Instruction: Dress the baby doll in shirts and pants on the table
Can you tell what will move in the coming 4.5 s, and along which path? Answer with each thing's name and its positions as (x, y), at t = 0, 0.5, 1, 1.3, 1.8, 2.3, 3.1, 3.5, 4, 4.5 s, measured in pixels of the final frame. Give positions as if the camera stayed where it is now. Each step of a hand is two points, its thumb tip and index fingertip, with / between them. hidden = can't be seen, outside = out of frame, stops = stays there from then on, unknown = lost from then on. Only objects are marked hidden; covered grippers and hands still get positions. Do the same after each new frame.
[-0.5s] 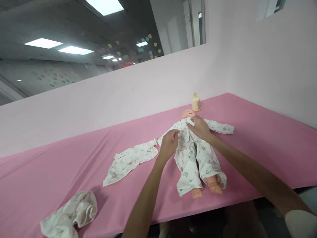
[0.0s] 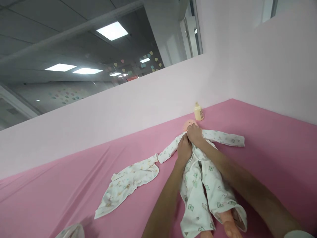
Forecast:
left hand: (189, 139)/(191, 134) (188, 136)/(191, 134) (187, 133)/(190, 132) (187, 132)/(190, 132) (185, 132)/(186, 135) (186, 133)/(187, 134) (187, 134)/(190, 134) (182, 140)/(189, 136) (186, 142)/(189, 141) (188, 146)/(187, 148)

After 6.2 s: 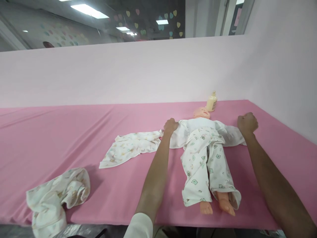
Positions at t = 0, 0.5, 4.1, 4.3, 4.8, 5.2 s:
white baby shirt with green print: (206, 133) (205, 130) (216, 133) (223, 131) (225, 133) (230, 135)
left hand: (178, 123)/(175, 124) (181, 123)/(180, 125) (221, 126)/(220, 127) (222, 130)/(220, 131) (220, 130)/(219, 129) (229, 133)/(231, 133)
right hand: (239, 116)/(238, 114) (187, 130)/(184, 125) (247, 135)/(244, 137) (254, 132)/(251, 134) (266, 136)/(265, 137) unknown

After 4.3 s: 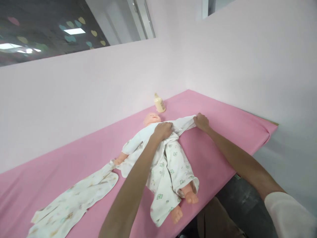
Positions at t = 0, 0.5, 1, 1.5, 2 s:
white baby shirt with green print: (177, 128) (180, 127) (183, 128) stops
left hand: (170, 129)/(171, 131) (170, 130)/(171, 128) (180, 127)/(183, 126) (182, 128)/(184, 124) (180, 124)/(180, 120)
right hand: (196, 117)/(196, 119) (204, 116)/(205, 116) unknown

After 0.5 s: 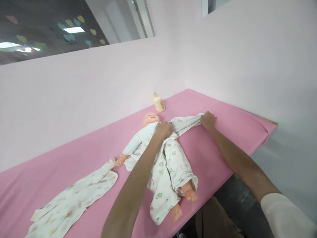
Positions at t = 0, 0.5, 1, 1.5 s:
white baby shirt with green print: (179, 126) (183, 127) stops
left hand: (169, 129)/(170, 127) (180, 126)/(182, 125) (182, 127)/(184, 123) (179, 123)/(179, 119)

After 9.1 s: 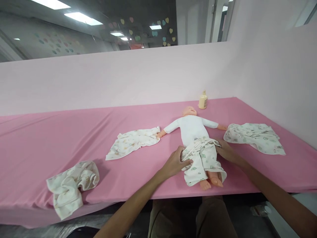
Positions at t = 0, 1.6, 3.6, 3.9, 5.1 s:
white baby pants with green print: (202, 160) (209, 179) (188, 142) (184, 165) (182, 132)
left hand: (193, 160)/(187, 154) (203, 191)/(196, 174) (138, 94)/(136, 108) (145, 70)/(142, 90) (131, 71)/(127, 86)
right hand: (211, 145)/(210, 146) (222, 197)/(217, 167) unknown

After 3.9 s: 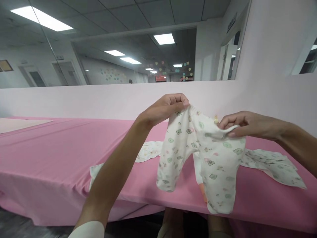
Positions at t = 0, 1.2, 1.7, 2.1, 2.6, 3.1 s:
white baby pants with green print: (203, 151) (201, 135) (207, 147) (212, 144) (210, 165) (203, 169)
left hand: (192, 104)/(185, 110) (182, 102)/(176, 108) (208, 96)/(203, 104) (208, 125)/(198, 103) (203, 153)/(205, 153) (200, 153)/(201, 153)
right hand: (224, 134)/(221, 131) (230, 111)/(243, 119) unknown

